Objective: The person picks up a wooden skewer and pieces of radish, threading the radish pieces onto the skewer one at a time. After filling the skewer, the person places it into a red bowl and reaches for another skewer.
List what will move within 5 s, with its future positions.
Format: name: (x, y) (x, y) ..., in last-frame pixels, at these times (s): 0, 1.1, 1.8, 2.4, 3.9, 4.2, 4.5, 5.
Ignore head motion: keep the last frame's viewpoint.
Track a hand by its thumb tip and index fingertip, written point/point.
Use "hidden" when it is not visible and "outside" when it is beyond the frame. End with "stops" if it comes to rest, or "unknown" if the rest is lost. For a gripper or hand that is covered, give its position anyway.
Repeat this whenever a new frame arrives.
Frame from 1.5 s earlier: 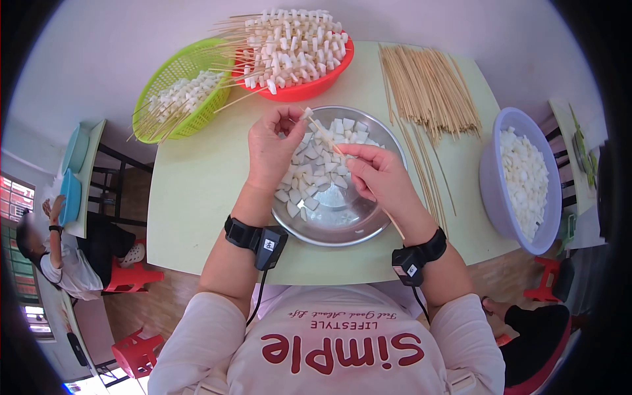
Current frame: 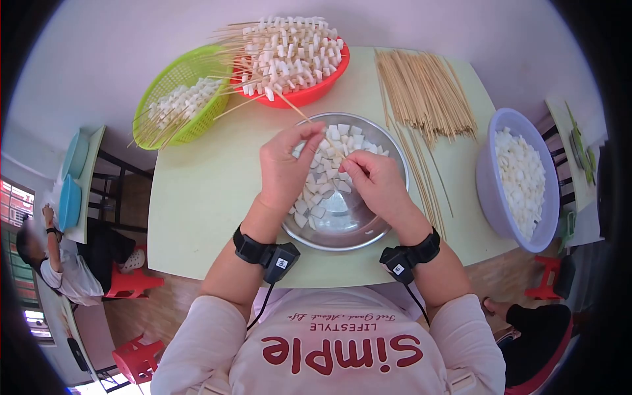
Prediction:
wooden skewer: (329, 142) (332, 140) (344, 145) (377, 155) (333, 166) (339, 171) stops
white radish piece: (324, 131) (342, 153) (360, 158) (373, 161) hidden hidden (361, 197) (361, 199)
left hand: (317, 137)/(319, 127) (331, 155)/(346, 142) (339, 167)/(348, 154) (323, 165)/(329, 149) (278, 121)/(273, 115) (284, 123)/(280, 115) (285, 123)/(282, 114) (285, 126)/(285, 114)
right hand: (345, 166)/(345, 169) (344, 169)/(344, 172) (360, 143)/(346, 147) (378, 132)/(358, 150) (340, 180)/(325, 154) stops

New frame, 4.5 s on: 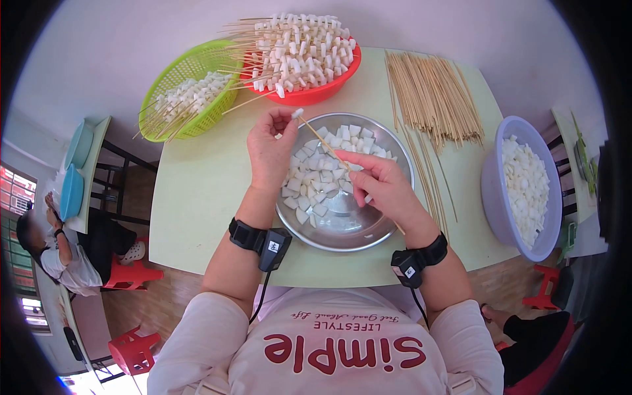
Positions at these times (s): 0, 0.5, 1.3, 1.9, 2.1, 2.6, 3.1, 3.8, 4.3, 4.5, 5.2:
wooden skewer: (350, 172) (350, 174) (357, 160) (344, 143) (345, 142) (346, 142) (374, 119) (381, 104) (326, 134) (319, 146) (322, 137)
white radish piece: (368, 198) (368, 200) (368, 191) hidden hidden hidden hidden (388, 130) (356, 158) (349, 165) (355, 160)
white radish piece: (297, 114) (298, 115) (349, 144) (336, 131) (340, 135) (347, 140) (374, 120) (383, 114) (344, 150) (339, 158) (343, 151)
white radish piece: hidden hidden hidden hidden hidden hidden hidden (330, 132) (281, 110) (264, 111) (264, 117)
left hand: (295, 121)/(292, 111) (295, 123)/(296, 111) (342, 153)/(348, 139) (326, 139)/(327, 125) (337, 144)/(339, 131) (342, 147)/(344, 136) (324, 143)/(325, 123) (328, 145)/(328, 140) (279, 113)/(281, 105) (260, 113)/(263, 104) (253, 117)/(262, 106)
right hand: (350, 177)/(335, 155) (351, 178)/(335, 155) (358, 165)/(354, 151) (361, 163)/(352, 144) (361, 161)/(352, 145) (361, 161)/(351, 146) (379, 146)/(378, 117) (395, 141)/(384, 108) (359, 168)/(346, 144) (354, 175)/(343, 152) (359, 169)/(347, 147)

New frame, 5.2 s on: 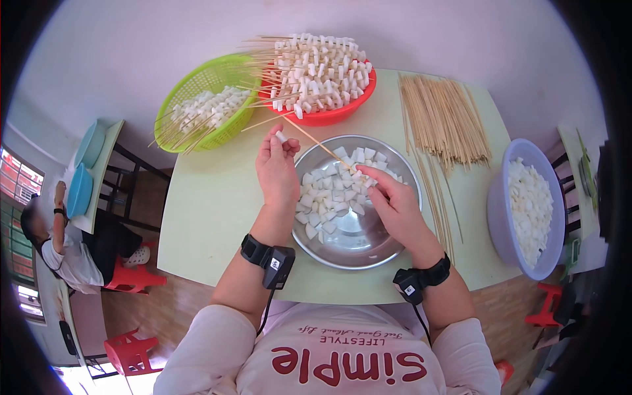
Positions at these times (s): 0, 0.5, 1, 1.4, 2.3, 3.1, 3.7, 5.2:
white radish piece: (281, 136) (278, 136) (268, 126) (269, 124) (279, 122) (273, 127) (286, 129) (351, 168)
left hand: (271, 136)/(279, 125) (269, 136)/(273, 129) (263, 129)/(263, 122) (266, 130)/(267, 127) (278, 129)/(276, 126) (260, 125)/(273, 118) (273, 127)/(285, 119) (345, 171)/(354, 164)

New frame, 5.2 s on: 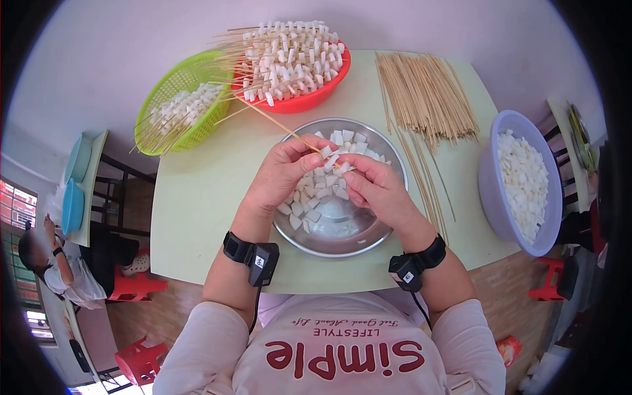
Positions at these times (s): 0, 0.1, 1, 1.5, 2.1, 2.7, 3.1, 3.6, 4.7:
wooden skewer: (306, 142) (308, 142) (378, 119) (369, 132) (323, 157) (324, 163) (323, 163) (336, 173) (336, 173)
white radish piece: (343, 169) (344, 167) (373, 152) hidden hidden hidden hidden hidden hidden
white radish piece: (332, 161) (333, 159) (374, 141) hidden hidden hidden hidden hidden hidden
white radish piece: (326, 152) (327, 149) (377, 132) (373, 149) hidden hidden hidden hidden hidden
white radish piece: hidden hidden hidden hidden (271, 115) (274, 115) (274, 115) (283, 117) (288, 127)
left hand: (319, 155)/(330, 147) (322, 155)/(328, 145) (320, 170)/(325, 152) (311, 153)/(312, 148) (266, 122)/(266, 117) (269, 121)/(268, 119) (270, 122)/(268, 119) (277, 125)/(274, 121) (287, 132)/(287, 125)
right hand: (345, 176)/(330, 163) (346, 176)/(334, 160) (365, 154)/(362, 137) (363, 152)/(355, 145) (339, 181)/(329, 157) (335, 184)/(327, 164) (335, 184)/(327, 164) (341, 177)/(327, 164) (339, 178)/(326, 167)

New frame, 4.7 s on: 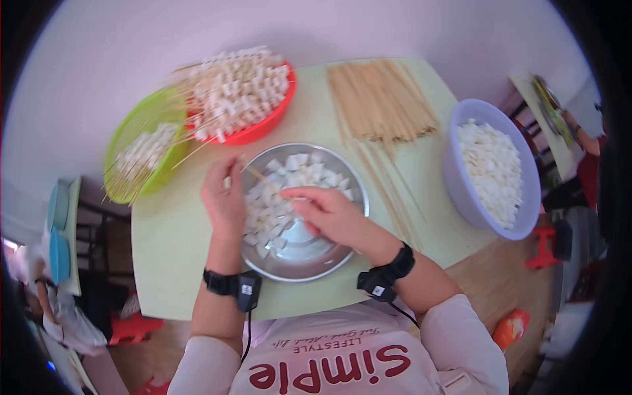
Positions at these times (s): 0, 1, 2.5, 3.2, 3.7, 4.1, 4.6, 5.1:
wooden skewer: (291, 199) (297, 182) (303, 159) (281, 197) (282, 198) (284, 199) (291, 201) (300, 193)
white radish piece: (240, 161) (295, 178) (309, 173) (293, 202) (294, 202) (295, 202) (296, 201) hidden
white radish piece: hidden hidden hidden (231, 155) (231, 156) (234, 156) (238, 156) (288, 182)
left hand: (240, 166)/(239, 159) (289, 187)/(291, 173) (272, 186)/(270, 184) (230, 162)/(227, 155) (231, 162)/(225, 157) (233, 164)/(227, 156) (239, 166)/(234, 158) (281, 187)/(279, 177)
right hand: (294, 205)/(281, 195) (299, 197)/(300, 187) (305, 183)/(303, 171) (290, 215)/(282, 195) (290, 215)/(283, 196) (290, 216)/(283, 195) (292, 214)/(285, 193) (298, 202)/(295, 185)

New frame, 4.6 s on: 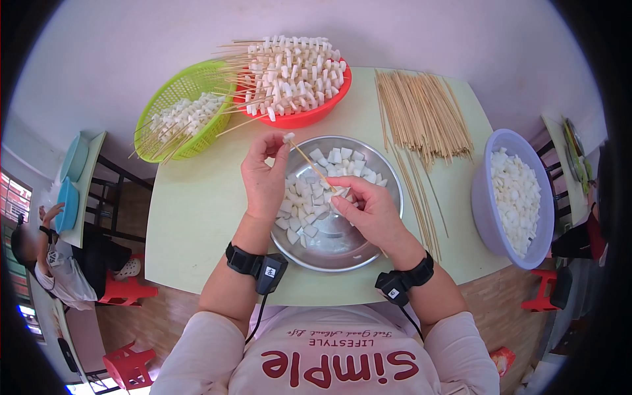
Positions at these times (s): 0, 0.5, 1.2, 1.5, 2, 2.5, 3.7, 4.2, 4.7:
wooden skewer: (334, 191) (344, 184) (343, 185) (344, 162) (345, 161) (344, 161) (327, 185) stops
white radish piece: (288, 137) (335, 172) (339, 176) (347, 165) (347, 166) (346, 165) (329, 189) stops
white radish piece: hidden hidden hidden hidden hidden (313, 156) (281, 137) stops
left hand: (288, 147)/(284, 138) (327, 175)/(327, 165) (331, 180)/(329, 173) (326, 174)/(324, 168) (317, 191)/(315, 184) (308, 166)/(309, 156) (278, 143)/(274, 136) stops
right hand: (333, 202)/(330, 182) (341, 193)/(341, 176) (342, 191)/(347, 180) (348, 184)/(353, 171) (347, 183)/(354, 171) (347, 184)/(353, 171) (333, 204)/(330, 183) stops

